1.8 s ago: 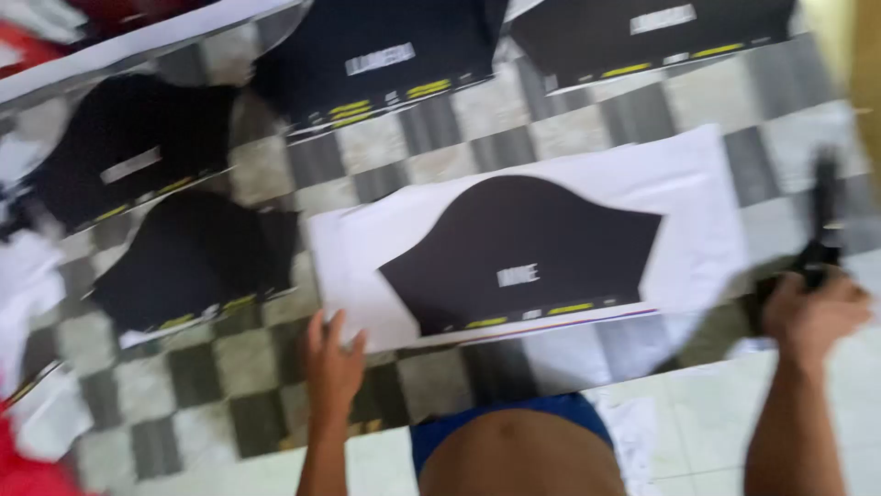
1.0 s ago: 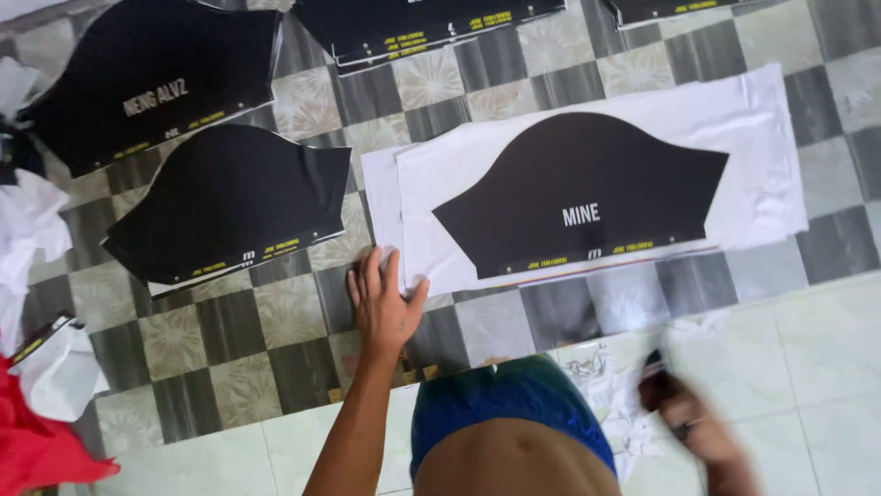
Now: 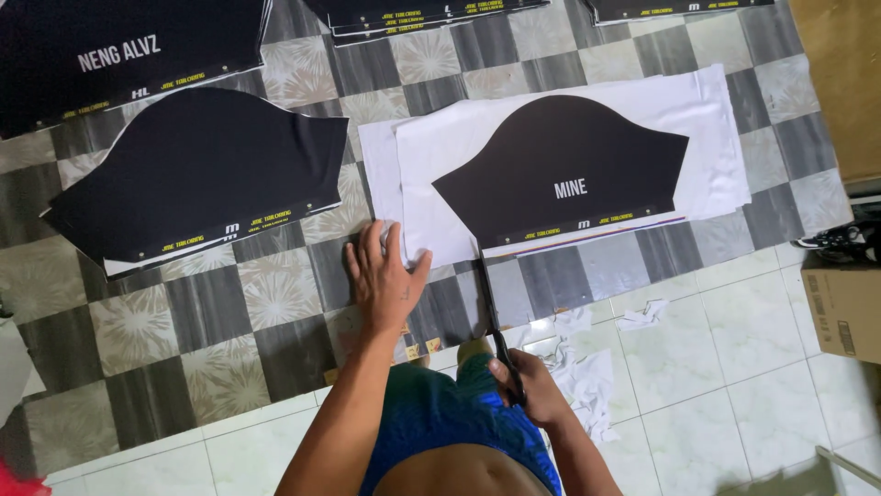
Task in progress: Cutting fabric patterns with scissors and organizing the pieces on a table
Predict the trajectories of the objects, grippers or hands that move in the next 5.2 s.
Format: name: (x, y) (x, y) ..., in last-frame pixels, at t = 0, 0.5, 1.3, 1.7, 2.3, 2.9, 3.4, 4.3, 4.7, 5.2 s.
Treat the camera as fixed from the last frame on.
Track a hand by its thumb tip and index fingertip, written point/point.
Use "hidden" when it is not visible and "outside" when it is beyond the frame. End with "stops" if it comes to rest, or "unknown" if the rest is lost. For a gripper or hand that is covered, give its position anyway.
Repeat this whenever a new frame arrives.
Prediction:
black scissors: (496, 328) (496, 328) (497, 326) (502, 319) (510, 293) (515, 286) (513, 282) (503, 268) (498, 260) (488, 248)
right hand: (488, 360)/(504, 385) (490, 354)/(502, 375) (485, 355)/(503, 374) (497, 348)/(516, 367) (521, 325)/(539, 340) (524, 311)/(538, 325) (522, 310)/(541, 323) (508, 297)/(529, 310) (499, 285)/(520, 299) (484, 272)/(505, 284)

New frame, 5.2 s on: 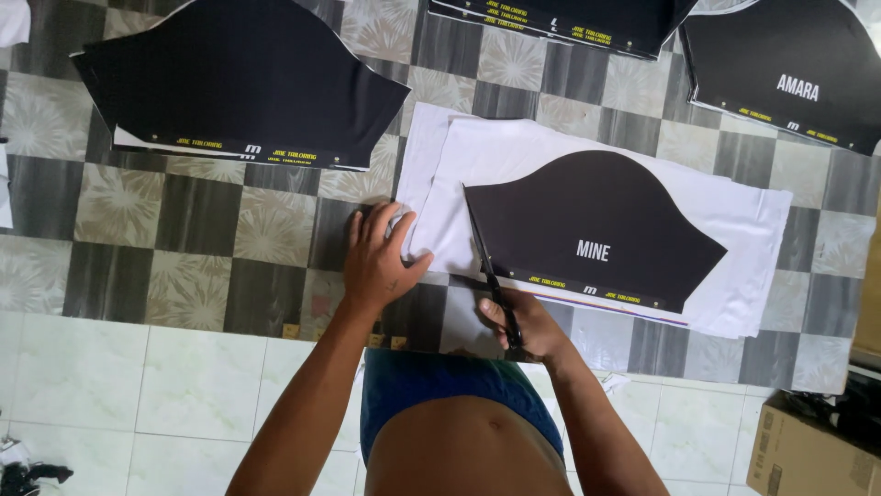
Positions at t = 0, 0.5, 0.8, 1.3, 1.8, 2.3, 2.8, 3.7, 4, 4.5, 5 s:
black scissors: (493, 278) (486, 263) (492, 307) (624, 440) (666, 393) (674, 396) (674, 397) (675, 382) (660, 375) (648, 361) (653, 349)
left hand: (430, 255)/(413, 214) (430, 255)/(415, 214) (411, 248)/(412, 213) (429, 242)/(410, 203) (493, 286)/(479, 262) (494, 284)/(479, 262) (490, 281)/(472, 258) (502, 284)/(485, 262) (519, 278)/(515, 245) (536, 278)/(529, 243) (535, 277)/(526, 241)
right hand: (479, 300)/(493, 319) (470, 285)/(484, 307) (492, 353)/(504, 378) (630, 476)/(600, 479) (659, 419)/(643, 434) (658, 417)/(652, 435) (657, 414)/(651, 435) (659, 407)/(657, 429) (648, 394)/(631, 416) (632, 368)/(620, 392) (636, 353)/(624, 375)

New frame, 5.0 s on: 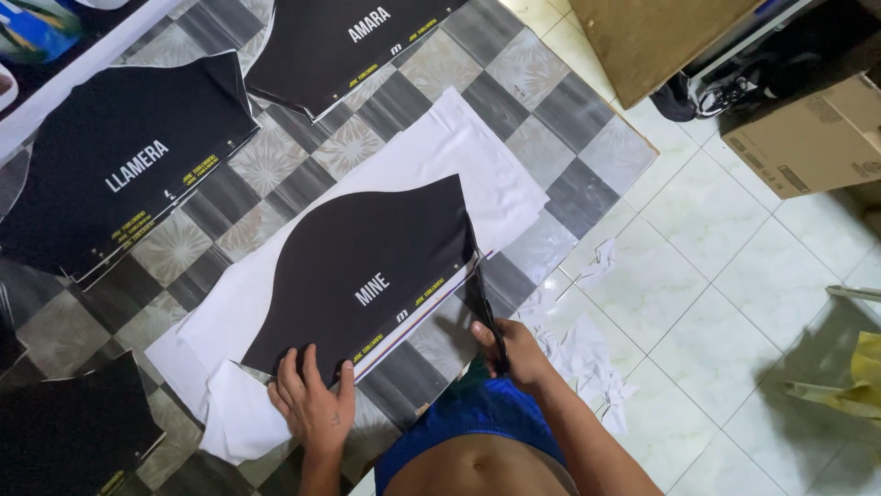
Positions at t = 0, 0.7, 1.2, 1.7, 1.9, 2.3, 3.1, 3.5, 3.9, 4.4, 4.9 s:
black scissors: (485, 303) (483, 275) (480, 265) (478, 243) (483, 233) (527, 194) (506, 143) (507, 145) (506, 147) (499, 153) (490, 157)
left hand: (346, 363)/(310, 348) (346, 362)/(310, 347) (346, 360)/(310, 347) (345, 360)/(309, 346) (344, 360)/(309, 346) (358, 333)/(321, 327) (431, 282)/(391, 306) (430, 284)/(390, 307) (434, 282)/(393, 306) stops
right hand: (471, 324)/(488, 343) (470, 294)/(489, 319) (465, 280)/(486, 306) (468, 255)/(489, 285) (479, 252)/(502, 279) (546, 208)/(566, 217) (543, 143)/(552, 132) (544, 145)/(553, 135) (543, 150)/(551, 136) (533, 164)/(545, 148) (517, 171)/(532, 154)

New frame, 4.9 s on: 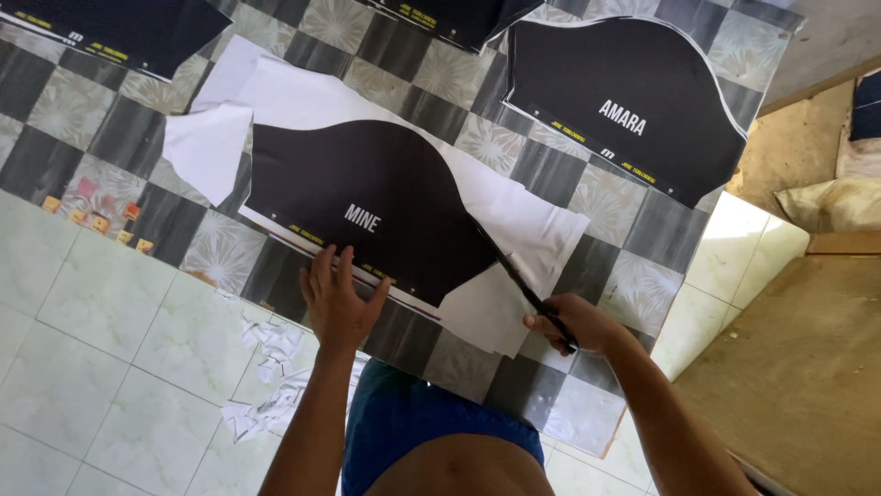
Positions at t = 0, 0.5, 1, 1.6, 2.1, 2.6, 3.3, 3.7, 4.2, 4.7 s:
black scissors: (527, 291) (502, 284) (490, 271) (488, 252) (492, 238) (492, 220) (490, 197) stops
left hand: (390, 281)/(349, 248) (390, 281)/(350, 249) (390, 282)/(350, 249) (388, 282)/(349, 249) (384, 279)/(344, 248) (377, 271)/(339, 245) (381, 272)/(340, 245) (372, 273)/(336, 246) (365, 270)/(329, 245) (364, 267)/(325, 246)
right hand: (522, 322)/(545, 332) (492, 311)/(514, 329) (476, 295)/(498, 310) (471, 270)/(493, 288) (478, 262)/(502, 272) (485, 243)/(511, 252) (491, 225)/(513, 228) (483, 219)/(512, 224) stops

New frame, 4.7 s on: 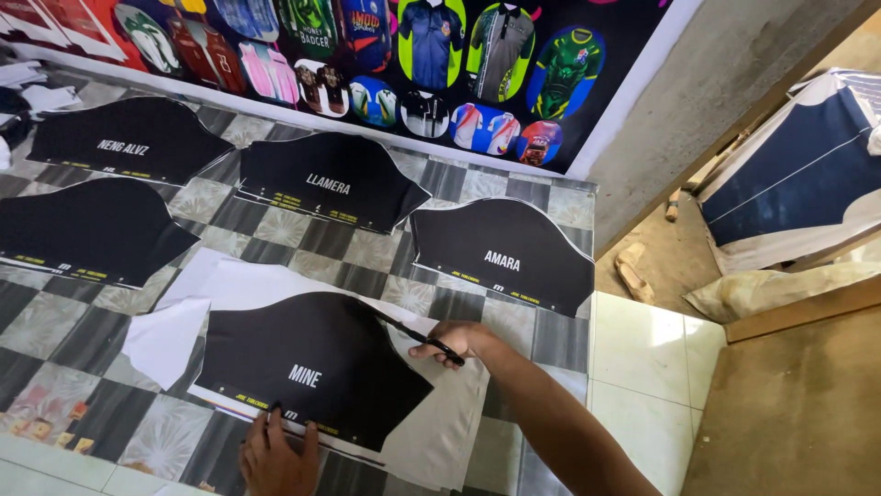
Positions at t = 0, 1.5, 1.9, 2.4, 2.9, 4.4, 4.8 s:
black scissors: (416, 335) (413, 334) (417, 334) (415, 328) (411, 324) (394, 294) (391, 286)
right hand: (406, 354)/(432, 353) (406, 353)/(433, 354) (415, 346)/(442, 351) (414, 342)/(436, 347) (412, 339)/(433, 339) (406, 309)/(419, 301) (407, 297)/(419, 290)

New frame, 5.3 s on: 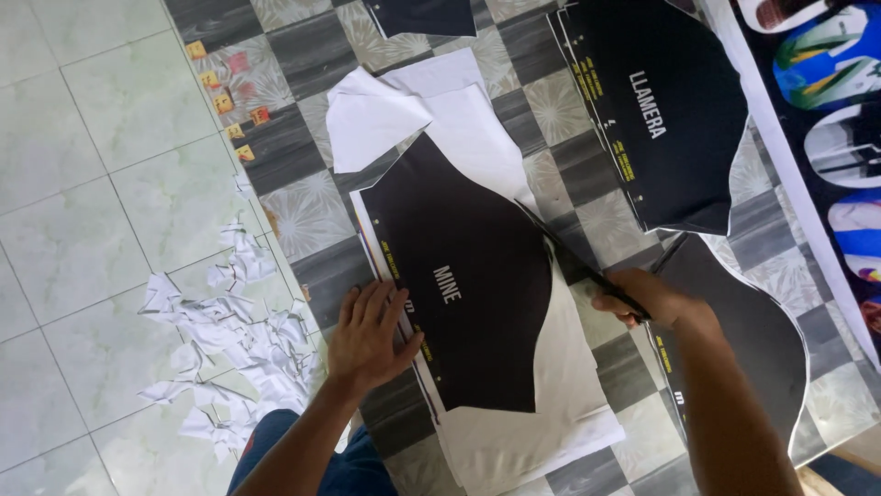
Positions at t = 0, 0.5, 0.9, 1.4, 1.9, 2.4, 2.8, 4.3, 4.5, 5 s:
black scissors: (589, 273) (585, 257) (585, 253) (582, 237) (571, 228) (558, 224) (540, 228) (492, 207) (485, 202) (531, 288)
right hand: (592, 303)/(614, 307) (591, 289)/(608, 287) (594, 281)/(605, 278) (598, 260)/(597, 262) (582, 255)/(594, 257) (577, 243)/(582, 253) (547, 263)/(563, 256) (483, 234)/(513, 239) (477, 225)/(506, 235) (534, 318)/(545, 344)

